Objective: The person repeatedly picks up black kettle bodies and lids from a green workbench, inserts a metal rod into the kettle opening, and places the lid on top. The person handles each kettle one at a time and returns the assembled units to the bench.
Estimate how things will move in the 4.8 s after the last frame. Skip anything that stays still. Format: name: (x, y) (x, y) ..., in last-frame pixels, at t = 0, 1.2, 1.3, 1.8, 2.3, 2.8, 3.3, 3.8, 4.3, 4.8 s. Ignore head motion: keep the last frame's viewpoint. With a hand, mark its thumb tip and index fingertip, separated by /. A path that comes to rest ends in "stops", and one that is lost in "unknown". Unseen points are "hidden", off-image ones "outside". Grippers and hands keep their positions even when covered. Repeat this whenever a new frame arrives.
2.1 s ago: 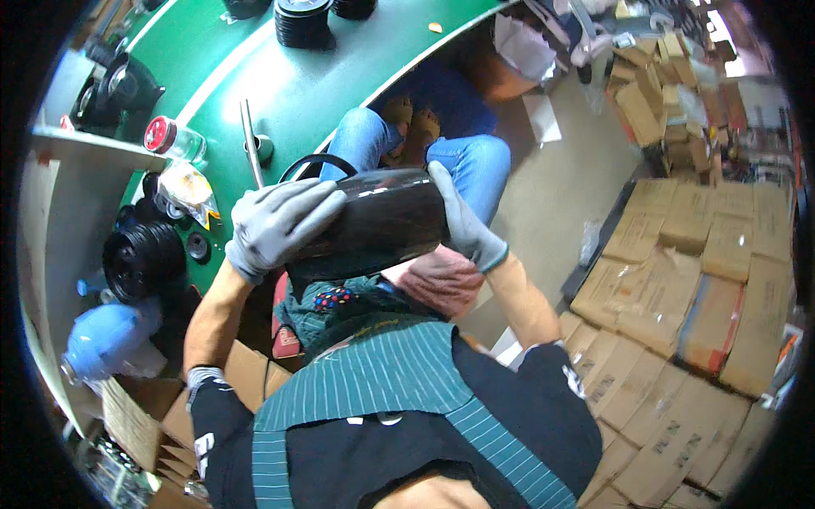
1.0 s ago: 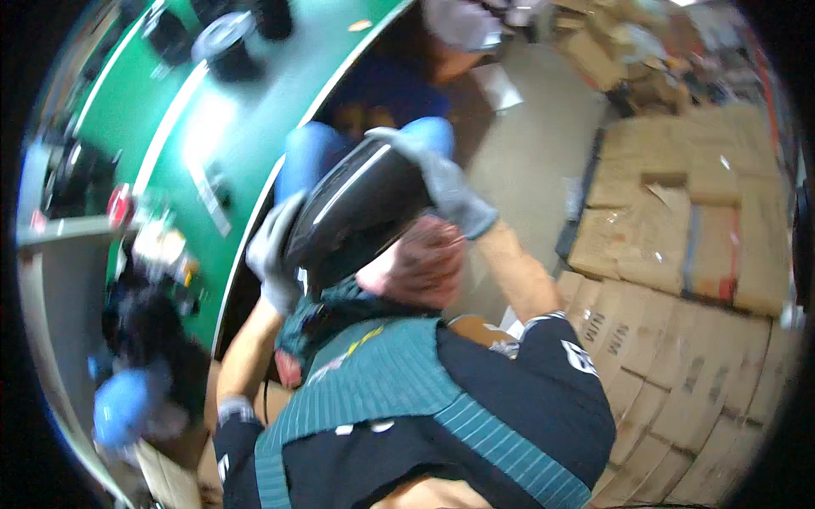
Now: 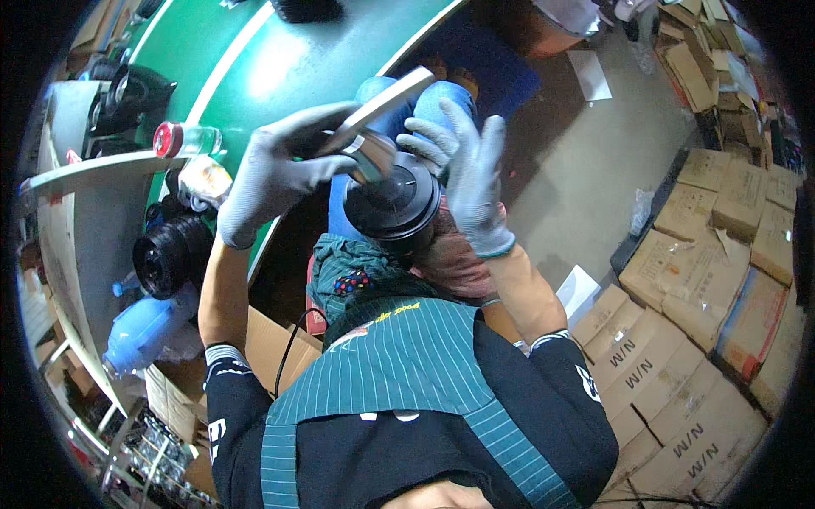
metal T-handle wrench: (373, 123) (392, 187) (390, 184) (356, 225) (365, 194) (376, 162) (375, 177) (381, 201) (384, 189) (272, 124)
left hand: (348, 165)/(349, 112) (470, 111)/(502, 114) (486, 121)/(516, 131) (259, 70)/(278, 62) (392, 191)/(357, 192) (404, 192)/(347, 206) (389, 195)/(347, 209) (359, 182)/(347, 177) (354, 172)/(334, 167) (271, 150)/(263, 153)
right hand: (497, 116)/(435, 101) (364, 311)/(397, 297) (314, 307)/(351, 290) (393, 81)/(319, 95) (371, 69)/(329, 84) (478, 71)/(419, 57) (397, 98)/(390, 96) (474, 178)/(465, 222) (451, 199)/(431, 163) (395, 255)/(396, 177)

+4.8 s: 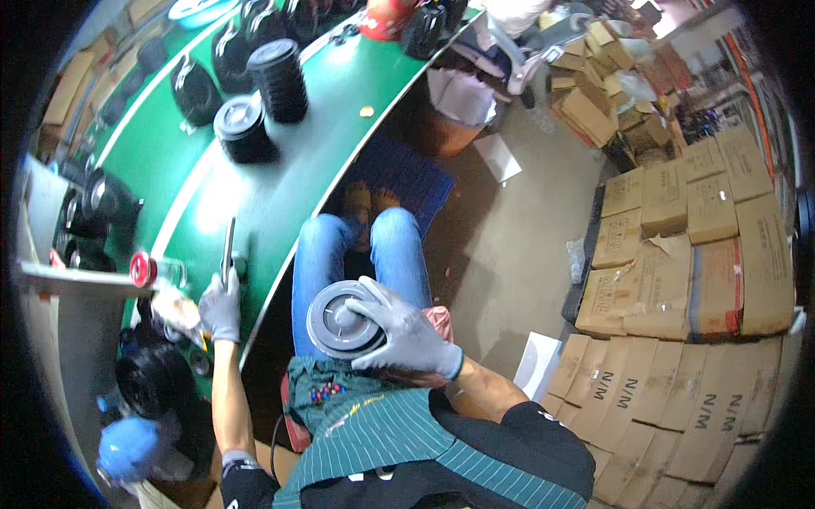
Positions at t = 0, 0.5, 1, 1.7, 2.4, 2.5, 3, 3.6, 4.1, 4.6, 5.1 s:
black kettle body: (349, 331) (301, 263) (178, 123) stops
black kettle body: (110, 201) (110, 201) (110, 201) (113, 194) (267, 269) (296, 273) (295, 287) (247, 310) (257, 303) (286, 300) (321, 295)
round black lid: (238, 117) (238, 117) (238, 117) (238, 117) (238, 117) (238, 117) (238, 117) (245, 112) (251, 248) (331, 279) (396, 273)
left hand: (232, 279)/(224, 282) (282, 311)/(244, 279) (175, 126)/(160, 118) (114, 200)/(105, 190) (240, 325)/(241, 292) (235, 319)/(213, 277) (271, 311)/(247, 277) (240, 330)/(235, 315) (262, 324)/(263, 306) (225, 306)/(252, 293) (278, 304)/(267, 277)
right hand: (359, 365)/(350, 301) (364, 229)/(338, 220) (333, 253)/(309, 275) (335, 248)/(314, 280) (309, 300)/(289, 274) (335, 309)/(329, 281) (332, 314)/(338, 282) (234, 135)/(258, 91) (284, 308)/(244, 236) (357, 336)/(329, 266) (406, 264)/(383, 229)

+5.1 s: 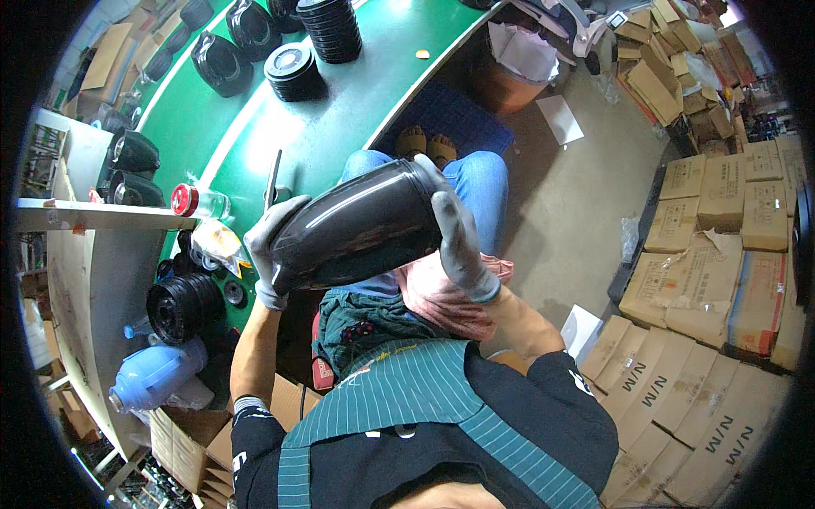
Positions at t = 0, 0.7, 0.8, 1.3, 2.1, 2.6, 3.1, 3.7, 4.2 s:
metal T-handle wrench: (275, 182) (275, 182) (275, 182) (275, 182) (275, 182) (275, 182) (275, 182) (318, 179) (393, 224)
black kettle body: (357, 227) (349, 234) (353, 240) (349, 252) (342, 265) (351, 266) (408, 236) (383, 274) (402, 266)
round black lid: (429, 201) (433, 210) (430, 209) (424, 221) (418, 244) (421, 247) (424, 181) (380, 250) (403, 253)
left hand: (308, 231)/(302, 204) (309, 234)/(310, 212) (311, 248)/(306, 212) (303, 248)/(297, 216) (320, 254)/(321, 228) (327, 259)/(329, 238) (375, 281)/(370, 247) (312, 201)/(303, 181) (395, 253)/(366, 199)
right hand: (439, 191)/(421, 158) (454, 237)/(428, 175) (430, 207)/(414, 170) (430, 201)/(402, 171) (430, 263)/(413, 179) (434, 294)/(424, 189) (432, 203)/(413, 166) (372, 271)/(395, 186) (411, 177)/(379, 169)

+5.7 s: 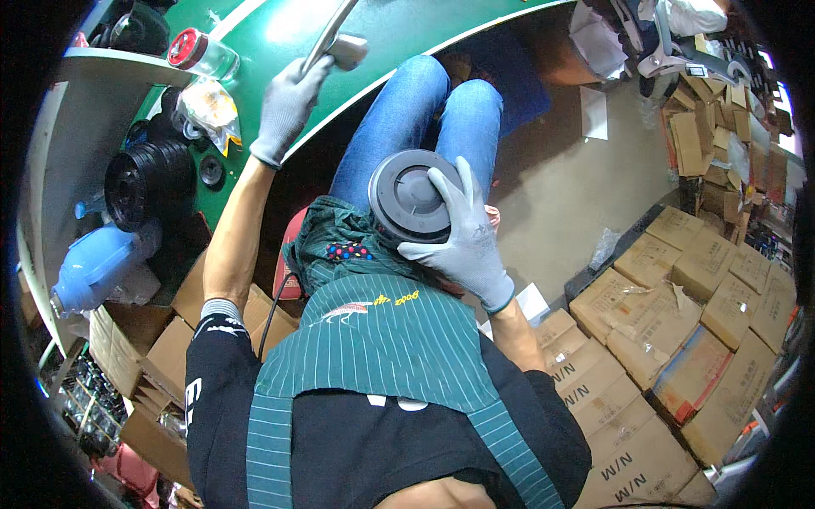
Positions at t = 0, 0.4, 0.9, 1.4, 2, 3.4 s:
metal T-handle wrench: (332, 38) (303, 71) stops
black kettle body: (414, 216) (447, 210) (382, 68) outside outside outside
round black lid: (415, 195) (461, 209) hidden hidden hidden hidden
black kettle body: outside outside outside outside outside (429, 157)
left hand: (323, 59)/(326, 70) (301, 101)/(276, 81) (340, 131)/(306, 41) outside unknown
right hand: (405, 253)/(436, 170) (431, 286)/(488, 193) (502, 91)/(432, 82) (476, 228)/(507, 194) (525, 167)/(552, 154) (475, 222)/(513, 198)

